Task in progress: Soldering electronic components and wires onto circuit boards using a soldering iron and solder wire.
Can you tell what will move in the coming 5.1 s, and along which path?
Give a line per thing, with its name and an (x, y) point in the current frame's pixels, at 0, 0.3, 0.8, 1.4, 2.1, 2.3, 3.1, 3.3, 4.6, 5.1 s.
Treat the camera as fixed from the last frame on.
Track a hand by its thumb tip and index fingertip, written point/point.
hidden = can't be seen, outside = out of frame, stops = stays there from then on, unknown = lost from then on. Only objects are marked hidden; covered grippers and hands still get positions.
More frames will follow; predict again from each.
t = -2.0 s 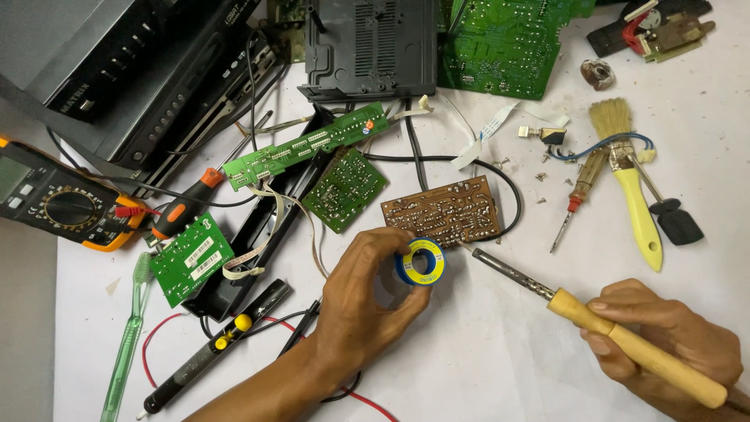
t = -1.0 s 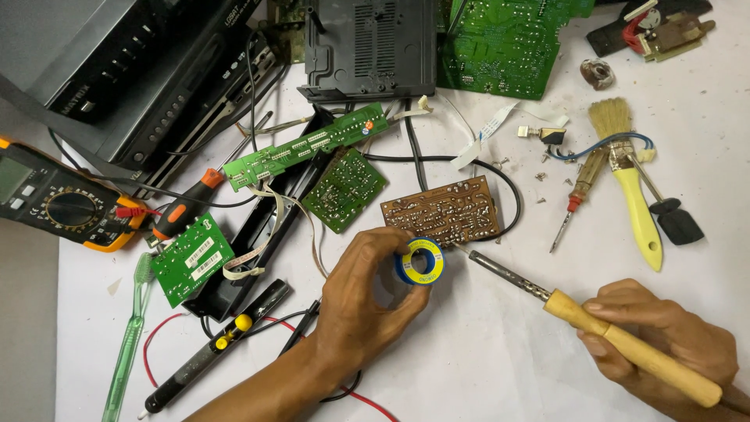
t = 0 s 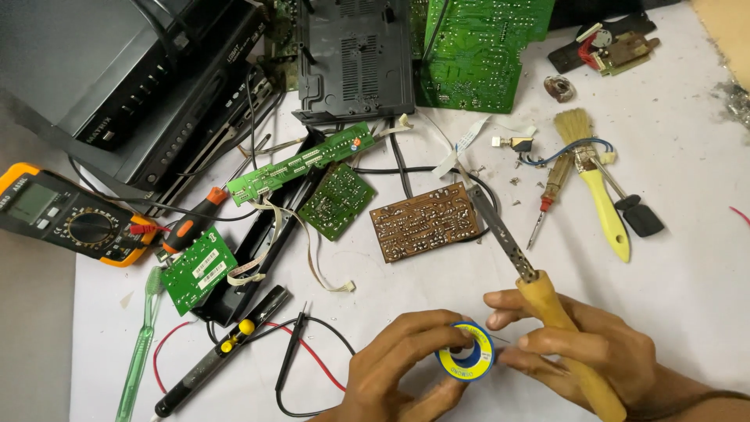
blue and yellow solder wire spool: (465, 351) (466, 353) (448, 338) (399, 288) (375, 266) (383, 270) (385, 276) stops
soldering iron with wooden handle: (541, 298) (554, 289) (552, 272) (597, 242) (589, 284) (584, 287) (570, 286) (571, 286) (566, 292) (566, 292)
left hand: (468, 368)/(466, 334) (459, 371)/(472, 340) (446, 359)/(450, 309) (420, 304)/(403, 269) (386, 277)/(378, 248) (392, 280)/(387, 254) (394, 286)/(389, 260) stops
right hand: (502, 371)/(534, 343) (514, 344)/(531, 342) (524, 325)/(526, 318) (588, 293)/(567, 268) (607, 294)/(590, 267) (596, 297)/(586, 271) (575, 295)/(570, 269) (573, 293)/(566, 269) (567, 298)/(573, 280) (570, 300)/(573, 278)

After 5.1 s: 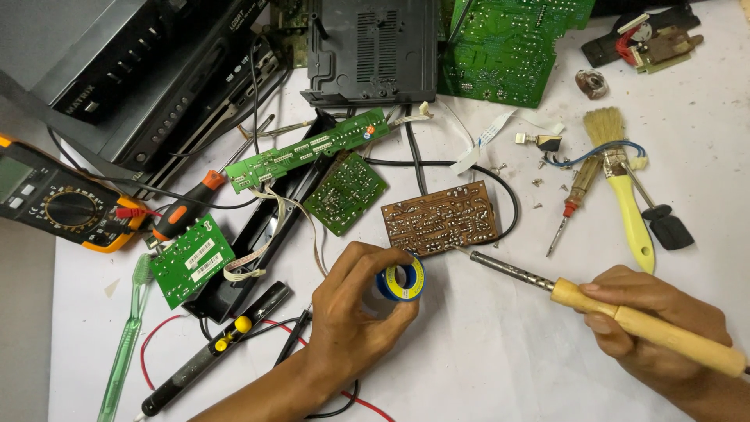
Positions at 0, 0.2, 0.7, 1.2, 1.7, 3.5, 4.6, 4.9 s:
blue and yellow solder wire spool: (401, 279) (401, 278) (401, 278) (401, 279) (401, 279) (404, 265) (442, 266) (441, 266)
soldering iron with wooden handle: (588, 302) (591, 302) (588, 303) (588, 303) (590, 302) (742, 164) (626, 291) (619, 290)
left hand: (410, 288)/(407, 261) (410, 288)/(407, 260) (410, 289)/(407, 261) (408, 290)/(407, 261) (410, 289)/(407, 261) (414, 277)/(409, 246) (445, 276)/(442, 248) (445, 278)/(440, 249)
right hand: (593, 311)/(597, 287) (596, 308)/(598, 287) (595, 313)/(595, 288) (596, 312)/(597, 289) (598, 311)/(599, 286) (733, 217)/(738, 202) (639, 302)/(659, 290) (631, 293)/(644, 289)

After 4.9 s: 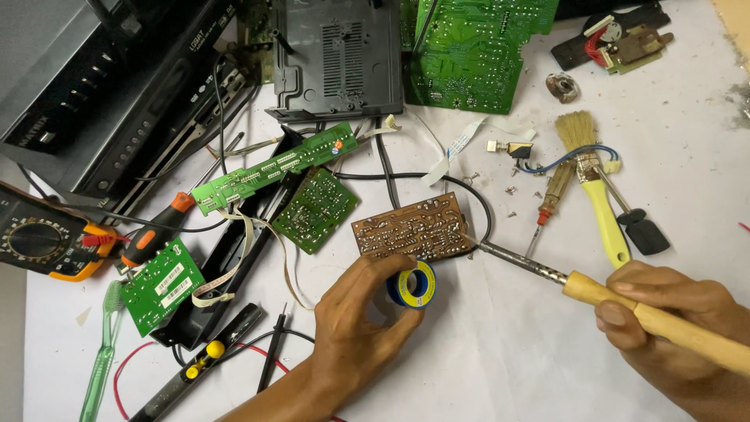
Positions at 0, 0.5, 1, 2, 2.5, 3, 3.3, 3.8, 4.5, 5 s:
blue and yellow solder wire spool: (411, 284) (412, 286) (412, 286) (415, 284) (416, 284) (415, 283) (413, 283) (346, 281) (337, 289) (333, 284)
soldering iron with wooden handle: (599, 298) (595, 296) (594, 298) (592, 297) (593, 298) (595, 297) (600, 295) (666, 215) (586, 219) (555, 242)
left hand: (417, 295)/(408, 267) (413, 297)/(411, 270) (415, 297)/(412, 270) (416, 296)/(414, 267) (418, 295)/(417, 269) (417, 294)/(416, 268) (417, 294)/(413, 265) (362, 297)/(332, 259) (350, 299)/(330, 270) (347, 293)/(327, 263)
right hand: (611, 300)/(623, 296) (604, 302)/(630, 290) (601, 302)/(627, 291) (601, 300)/(626, 291) (601, 301)/(615, 293) (603, 298)/(613, 290) (609, 302)/(622, 292) (710, 216)/(682, 234) (629, 212)/(618, 214) (585, 244)/(600, 233)

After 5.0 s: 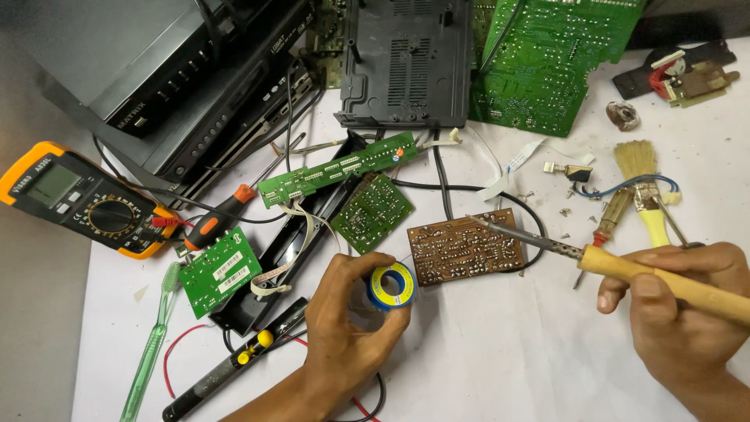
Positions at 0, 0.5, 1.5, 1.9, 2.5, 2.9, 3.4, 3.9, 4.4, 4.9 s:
soldering iron with wooden handle: (611, 266) (592, 271) (556, 279) (557, 280) (557, 280) (555, 280) (557, 280) (560, 280) stops
right hand: (646, 271)/(659, 261) (614, 277)/(633, 269) (581, 281)/(597, 275) (581, 282)/(599, 275) (580, 281)/(600, 275) (579, 281)/(595, 276) (582, 281)/(602, 276) (586, 281)/(604, 274) (584, 282)/(602, 276) (593, 280)/(609, 274)

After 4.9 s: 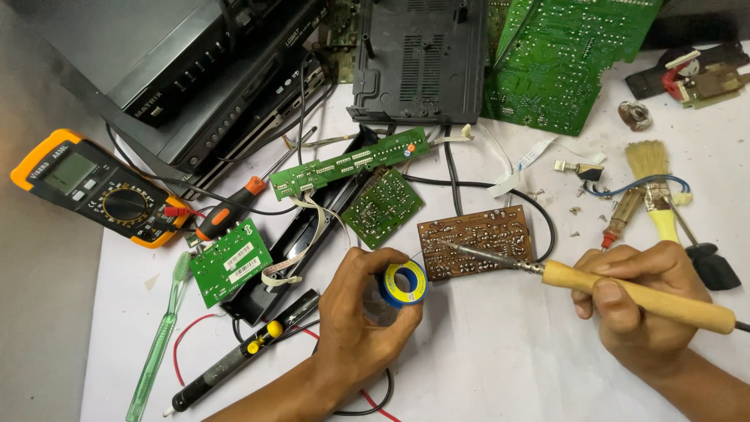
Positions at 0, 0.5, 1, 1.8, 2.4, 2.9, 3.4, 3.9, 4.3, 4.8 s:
blue and yellow solder wire spool: (403, 281) (403, 282) (402, 282) (402, 283) (393, 270) (388, 265) (392, 267) (395, 269) (401, 276) (396, 267)
soldering iron with wooden handle: (574, 279) (568, 278) (568, 279) (570, 276) (581, 255) (604, 239) (612, 240) (610, 241) (612, 241) (590, 249)
left hand: (414, 291)/(402, 263) (412, 290)/(402, 264) (413, 292)/(402, 263) (413, 290)/(402, 264) (405, 280)/(387, 250) (398, 274)/(381, 244) (400, 276)/(387, 247) (406, 279)/(391, 250) (413, 286)/(404, 258) (403, 277)/(395, 256)
right hand: (603, 280)/(619, 274) (595, 277)/(613, 273) (594, 279)/(611, 275) (598, 276)/(614, 272) (615, 268)/(617, 250) (644, 260)/(648, 234) (654, 246)/(653, 235) (649, 239)/(648, 235) (655, 238)/(650, 236) (631, 255)/(626, 240)

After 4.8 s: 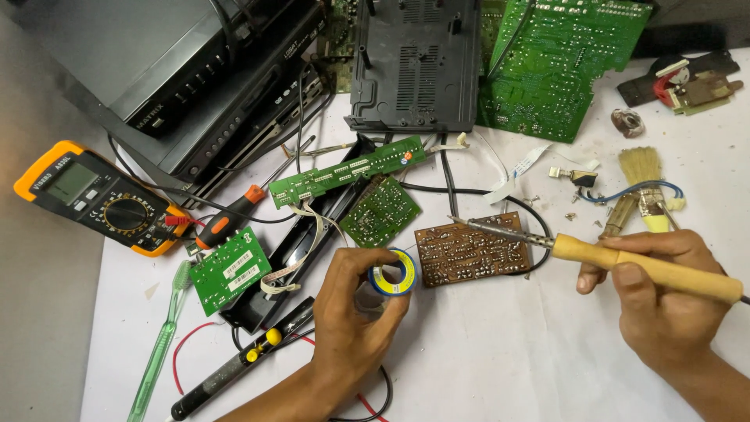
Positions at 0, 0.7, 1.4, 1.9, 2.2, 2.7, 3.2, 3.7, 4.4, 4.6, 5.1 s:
blue and yellow solder wire spool: (393, 273) (392, 267) (395, 267) (395, 267) (397, 267) (396, 267) (395, 267) (395, 267) (440, 314) (442, 335) (452, 351)
soldering iron with wooden handle: (585, 253) (566, 261) (557, 266) (556, 266) (559, 265) (558, 264) (557, 265) (571, 264) (668, 223) (685, 215) (727, 195)
left hand: (400, 283)/(392, 262) (400, 276)/(393, 256) (399, 279)/(396, 256) (400, 279)/(397, 256) (401, 277)/(397, 256) (399, 278)/(396, 256) (400, 277)/(396, 256) (402, 278)/(395, 257) (441, 325)/(446, 300) (446, 336)/(458, 320) (471, 383)/(467, 344)
right hand: (624, 259)/(619, 244) (600, 266)/(604, 253) (587, 274)/(590, 256) (587, 275)/(588, 256) (591, 274)/(592, 256) (591, 270)/(590, 254) (591, 273)/(591, 257) (611, 268)/(606, 255) (734, 235)/(704, 227) outside/(721, 216) outside

